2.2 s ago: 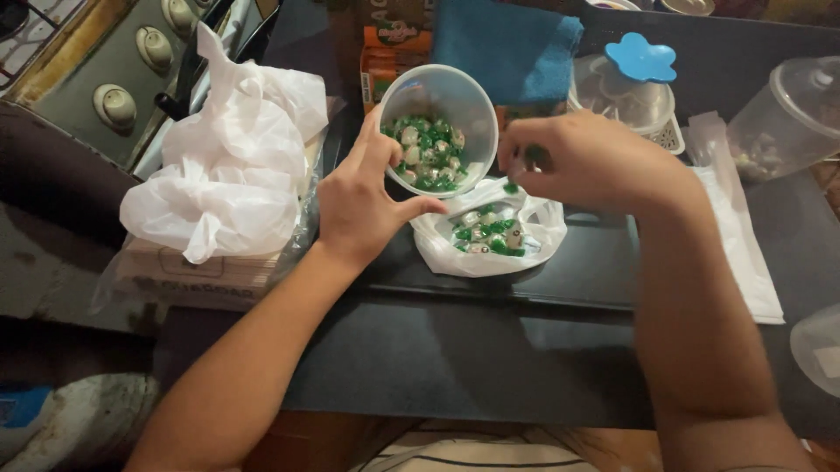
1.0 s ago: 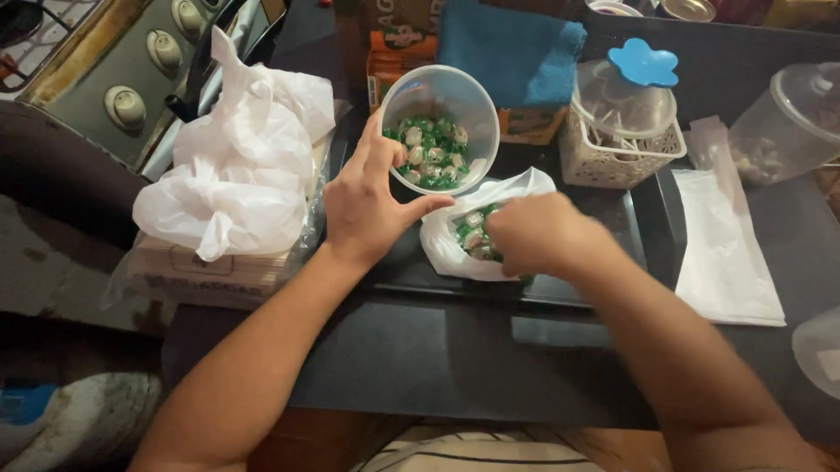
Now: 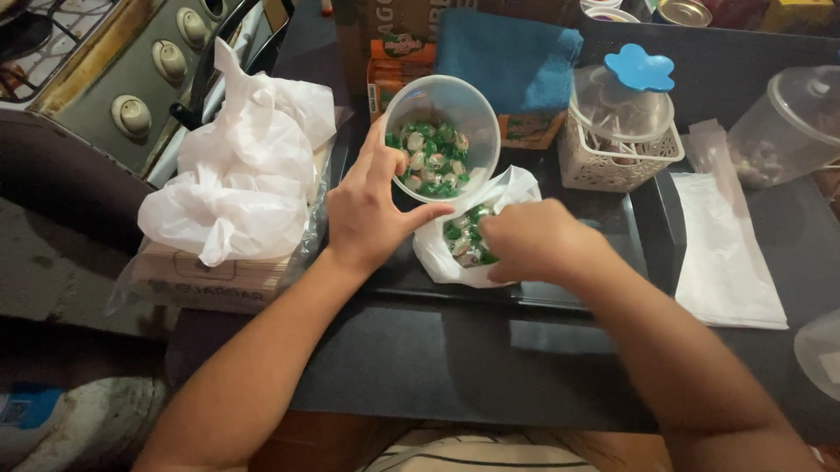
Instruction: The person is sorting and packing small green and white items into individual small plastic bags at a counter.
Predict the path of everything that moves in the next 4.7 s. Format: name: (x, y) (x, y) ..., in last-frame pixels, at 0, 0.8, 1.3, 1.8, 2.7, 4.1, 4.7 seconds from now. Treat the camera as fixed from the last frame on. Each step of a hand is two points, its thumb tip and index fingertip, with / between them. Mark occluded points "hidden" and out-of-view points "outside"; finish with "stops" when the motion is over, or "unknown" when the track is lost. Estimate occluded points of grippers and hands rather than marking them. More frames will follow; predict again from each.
clear round plastic tub: (440, 139) (449, 149) (456, 149) (460, 152) (452, 146) (443, 146) (438, 141)
left hand: (454, 207)/(397, 178) (456, 216)/(410, 181) (454, 213)/(411, 185) (456, 216)/(417, 188) (458, 218)/(414, 181) (453, 215)/(405, 179) (448, 209)/(395, 172)
right hand: (503, 265)/(509, 253) (471, 154)/(470, 155) (463, 201)/(435, 182) (453, 194)/(438, 188) (453, 193)/(446, 189) (496, 177)/(491, 165) (495, 222)/(485, 219)

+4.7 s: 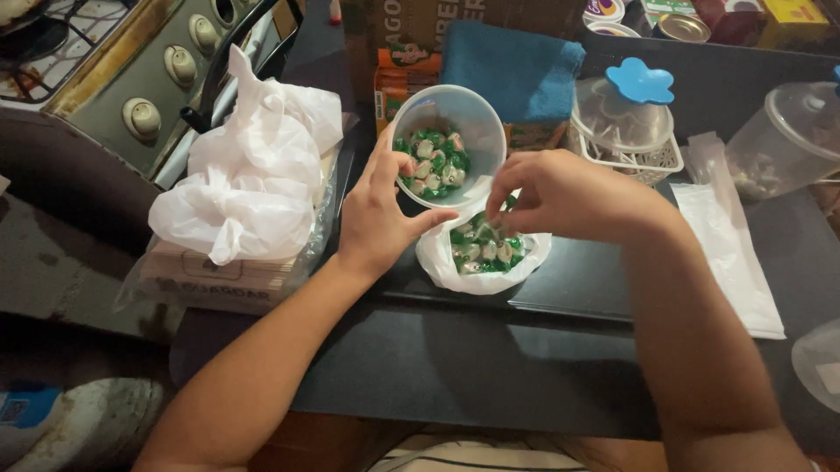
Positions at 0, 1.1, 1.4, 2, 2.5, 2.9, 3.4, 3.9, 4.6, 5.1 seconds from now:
clear round plastic tub: (446, 147) (474, 163) (470, 163) (455, 148) (470, 163) (469, 166) (451, 154) (446, 134) (504, 120) (504, 120)
small white plastic bag of candies: (483, 249) (483, 249) (483, 249) (483, 249) (483, 249) (483, 249) (483, 249) (496, 245) (535, 235) (682, 209)
left hand: (455, 213)/(404, 176) (468, 233)/(430, 195) (467, 234)/(428, 194) (456, 217)/(409, 177) (470, 232)/(429, 190) (466, 233)/(429, 192) (461, 220)/(413, 181) (433, 179)/(396, 113) (459, 209)/(460, 215) (481, 152)/(462, 160)
right hand: (502, 226)/(491, 224) (444, 206)/(440, 188) (454, 199)/(444, 185) (525, 202)/(512, 197) (484, 204)/(470, 182) (482, 205)/(469, 194) (497, 172)/(489, 161) (518, 208)/(505, 195) (597, 165)/(584, 168) (731, 141)/(734, 149)

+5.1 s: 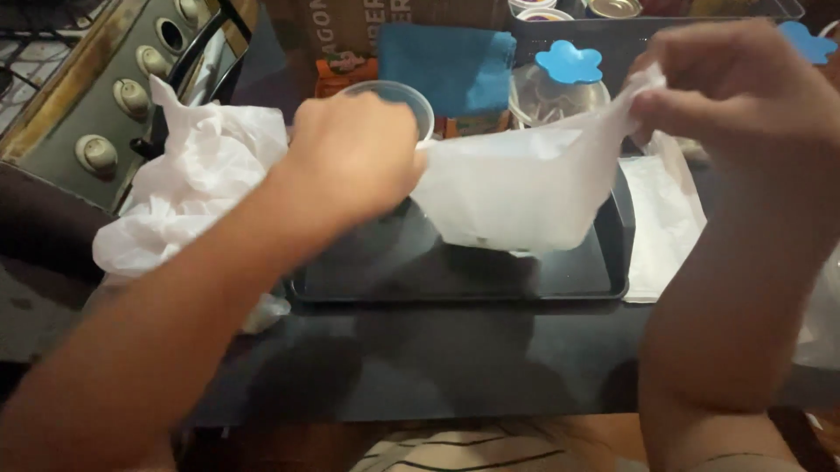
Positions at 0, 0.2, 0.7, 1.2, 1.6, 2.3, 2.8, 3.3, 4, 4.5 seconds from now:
clear round plastic tub: (394, 105) (394, 105) (394, 105) (394, 105) (394, 105) (394, 105) (383, 128) (479, 185) (495, 194) (500, 189)
small white plastic bag of candies: (514, 186) (511, 204) (460, 219) (463, 212) (463, 206) (477, 241) (342, 164) (354, 149) (335, 132) (336, 133)
left hand: (404, 149)/(392, 159) (484, 95)/(505, 143) (467, 170)/(451, 161) (482, 142)/(480, 168) (484, 133)/(491, 161) (485, 213)/(467, 205) (320, 110)/(297, 131) (310, 105)/(305, 89) (402, 162)/(399, 147) (466, 224)/(457, 186)
right hand: (622, 112)/(627, 120) (563, 193)/(568, 175) (468, 123)/(478, 150) (487, 122)/(491, 126) (500, 156)/(529, 176) (517, 150)/(542, 167) (436, 173)/(441, 161) (524, 229)/(542, 213) (573, 206)/(587, 186) (652, 195)/(682, 179)

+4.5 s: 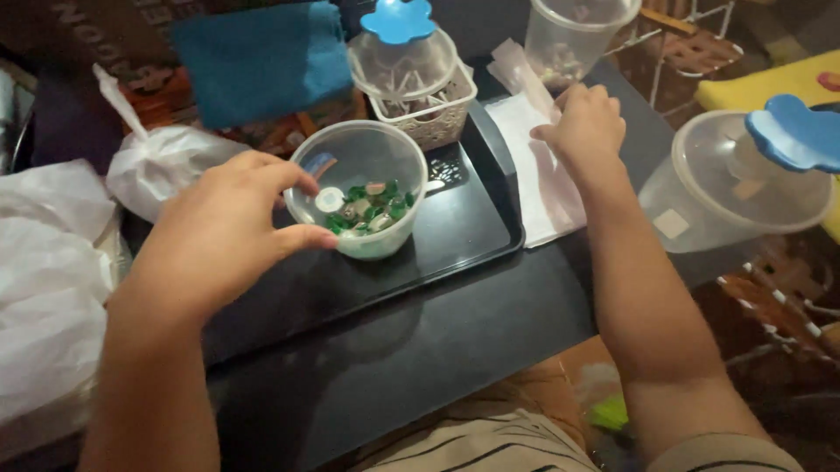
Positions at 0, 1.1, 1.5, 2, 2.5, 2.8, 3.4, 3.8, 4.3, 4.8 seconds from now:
clear round plastic tub: (360, 189) (338, 151) stops
small white plastic bag: (545, 157) (511, 112) (197, 258) (213, 397) (344, 266) (242, 175) (291, 260) (346, 266) (346, 255) (356, 242)
left hand: (334, 240)/(314, 198) (350, 193)/(329, 139) (367, 178)/(331, 139) (277, 165)/(271, 192) (294, 258)/(306, 241) (114, 89)/(176, 104) (270, 244)/(272, 252) (316, 279)/(331, 278) (361, 296)/(341, 274) (375, 314)/(367, 287)
right hand: (531, 136)/(553, 113) (586, 54)/(586, 32) (429, 64)/(449, 21) (327, 133)/(275, 15) (437, 30)/(416, 26) (454, 115)/(432, 133) (442, 221)/(445, 216) (403, 265)/(417, 260) (404, 294)/(417, 266) (406, 264)/(405, 257)

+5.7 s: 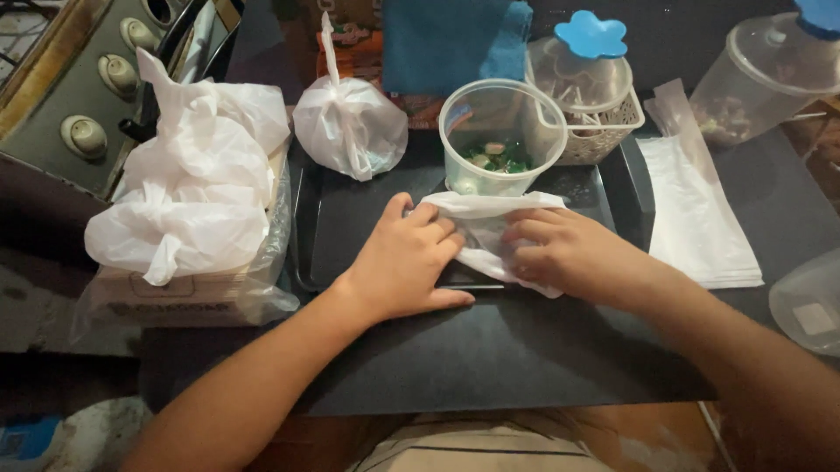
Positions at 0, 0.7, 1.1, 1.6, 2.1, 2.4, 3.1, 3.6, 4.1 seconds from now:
clear round plastic tub: (500, 140) (500, 140) (500, 140) (466, 139) (448, 173) (449, 169) (434, 156) stops
small white plastic bag: (488, 233) (493, 238) (515, 242) (472, 255) stops
left hand: (469, 299)/(456, 245) (461, 245)/(442, 258) (464, 257)/(458, 252) (460, 219)/(385, 105) (429, 195)/(387, 135) (419, 182)/(385, 128) (433, 197)/(371, 125) (434, 202)/(374, 125) (439, 201)/(369, 127)
right hand: (511, 274)/(516, 266) (521, 262)/(548, 265) (547, 208)/(557, 175) (510, 188)/(516, 184) (416, 198)/(401, 165) (410, 188)/(407, 168) (446, 175)/(446, 175) (443, 157)/(434, 149) (477, 177)/(456, 180)

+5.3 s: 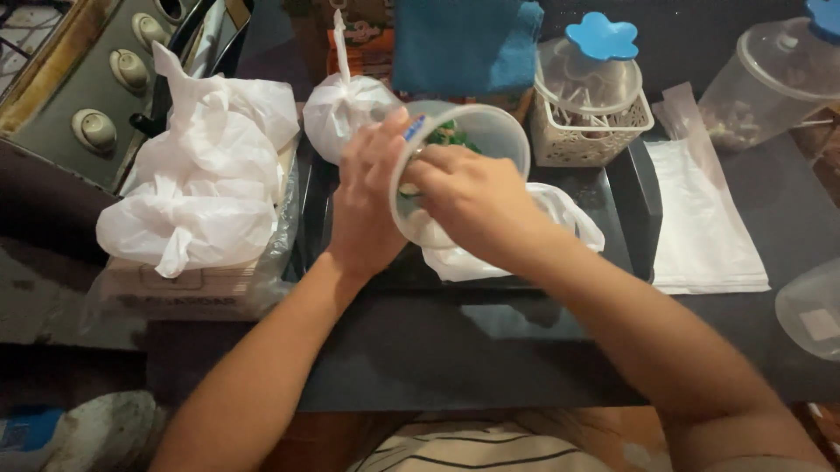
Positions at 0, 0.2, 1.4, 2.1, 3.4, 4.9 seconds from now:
clear round plastic tub: (453, 170) (449, 168) (421, 144) (449, 168) (432, 151) (437, 154)
left hand: (439, 177)/(397, 130) (426, 162)/(395, 125) (416, 173)/(357, 111) (428, 174)/(396, 126) (426, 182)/(376, 116) (421, 174)/(382, 119)
right hand: (422, 197)/(408, 178) (417, 187)/(410, 172) (509, 194)/(512, 199) (448, 209)/(434, 188) (508, 164)/(502, 169) (483, 203)/(472, 194)

